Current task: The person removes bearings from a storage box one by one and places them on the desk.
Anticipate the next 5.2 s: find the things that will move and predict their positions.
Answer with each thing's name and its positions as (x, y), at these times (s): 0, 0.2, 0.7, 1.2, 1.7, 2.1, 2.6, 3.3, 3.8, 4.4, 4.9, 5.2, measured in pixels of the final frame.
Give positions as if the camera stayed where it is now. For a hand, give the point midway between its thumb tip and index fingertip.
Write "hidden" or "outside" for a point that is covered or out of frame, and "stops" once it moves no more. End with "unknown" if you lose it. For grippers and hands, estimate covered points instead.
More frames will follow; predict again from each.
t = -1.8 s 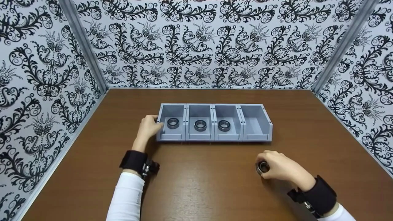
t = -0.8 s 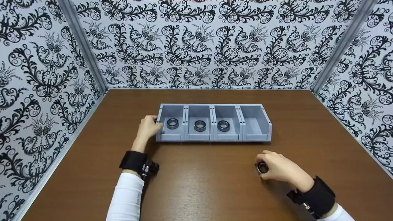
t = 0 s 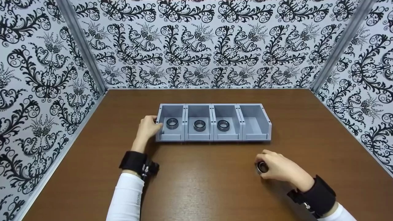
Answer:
right hand: (260, 172) (260, 172) (259, 171) (261, 165) (260, 160) (256, 155) (252, 148) (245, 138) (240, 132) (233, 126) (227, 124) (225, 122)

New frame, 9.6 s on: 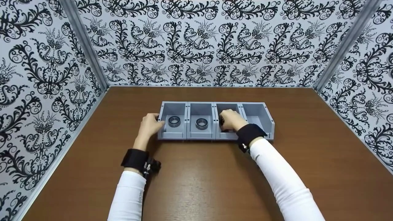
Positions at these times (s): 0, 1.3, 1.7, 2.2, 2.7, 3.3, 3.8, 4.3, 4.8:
metal ball bearing: (223, 121) (224, 120) (224, 118) (225, 117) (225, 116) (226, 114) stops
right hand: (224, 127) (225, 125) (225, 124) (224, 122) (223, 120) (223, 120) (224, 119) stops

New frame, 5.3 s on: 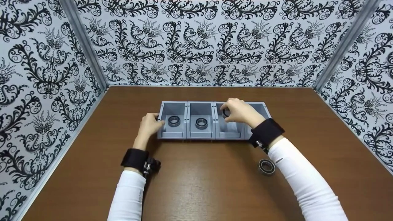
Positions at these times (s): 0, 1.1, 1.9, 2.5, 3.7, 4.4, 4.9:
metal ball bearing: (228, 112) (231, 115) (234, 121) (235, 126) (234, 139) (234, 147) (234, 152)
right hand: (225, 117) (228, 119) (232, 124) (232, 128) (232, 144) (232, 151) (233, 156)

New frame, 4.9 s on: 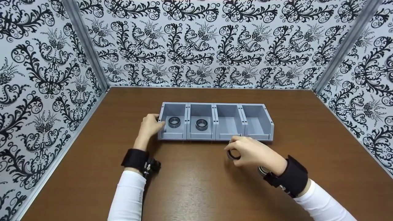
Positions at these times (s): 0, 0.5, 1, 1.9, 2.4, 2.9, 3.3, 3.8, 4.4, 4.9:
metal ball bearing: (234, 153) (233, 158) (231, 164) (231, 170) stops
right hand: (233, 157) (232, 162) (229, 169) (230, 174) (230, 174) (230, 174) (229, 174) (229, 173) (228, 174) (231, 164)

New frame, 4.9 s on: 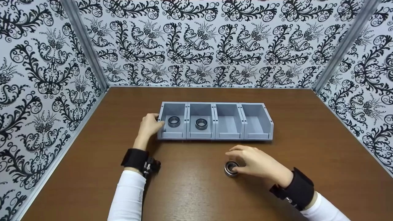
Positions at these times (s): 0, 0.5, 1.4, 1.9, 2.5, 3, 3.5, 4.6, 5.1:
right hand: (231, 163) (240, 153) (259, 138) (268, 131) (274, 127) (272, 126) (269, 126) stops

